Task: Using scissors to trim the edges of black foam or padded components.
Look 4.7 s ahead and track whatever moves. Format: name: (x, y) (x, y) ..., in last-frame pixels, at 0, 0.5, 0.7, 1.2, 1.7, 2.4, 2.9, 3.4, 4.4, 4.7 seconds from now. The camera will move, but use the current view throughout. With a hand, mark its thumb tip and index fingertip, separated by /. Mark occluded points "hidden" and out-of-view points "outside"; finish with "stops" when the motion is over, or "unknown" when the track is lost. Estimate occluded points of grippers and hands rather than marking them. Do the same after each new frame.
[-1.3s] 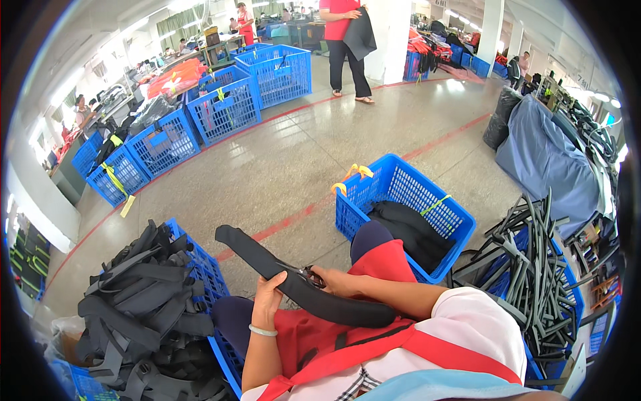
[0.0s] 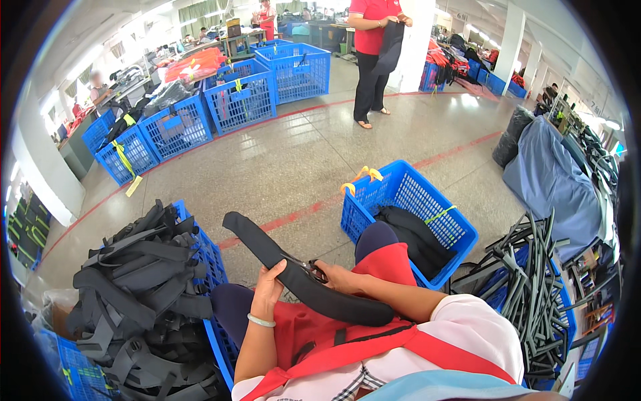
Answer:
long curved black padded strap: (298, 279) (298, 271) (294, 266) (297, 274) (296, 283) (292, 286) (292, 284) (292, 284) (293, 287) (294, 282)
left hand: (284, 261)/(283, 256) (254, 255)/(239, 247) (351, 305)/(357, 295) (382, 369)/(394, 368) (260, 252)/(260, 242) (274, 262)/(269, 256) (274, 262)/(270, 256) (274, 262)/(271, 256) (275, 266)/(268, 256) (275, 262)/(269, 252)

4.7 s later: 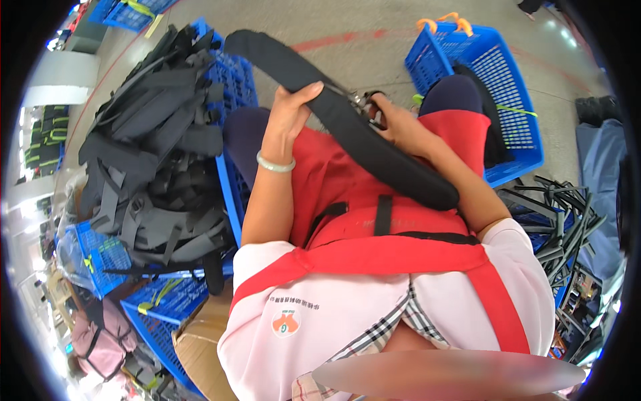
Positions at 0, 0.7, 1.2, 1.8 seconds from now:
left hand: (318, 85)/(311, 70) (322, 85)/(315, 73) (332, 92)/(326, 82) (319, 85)/(315, 76)

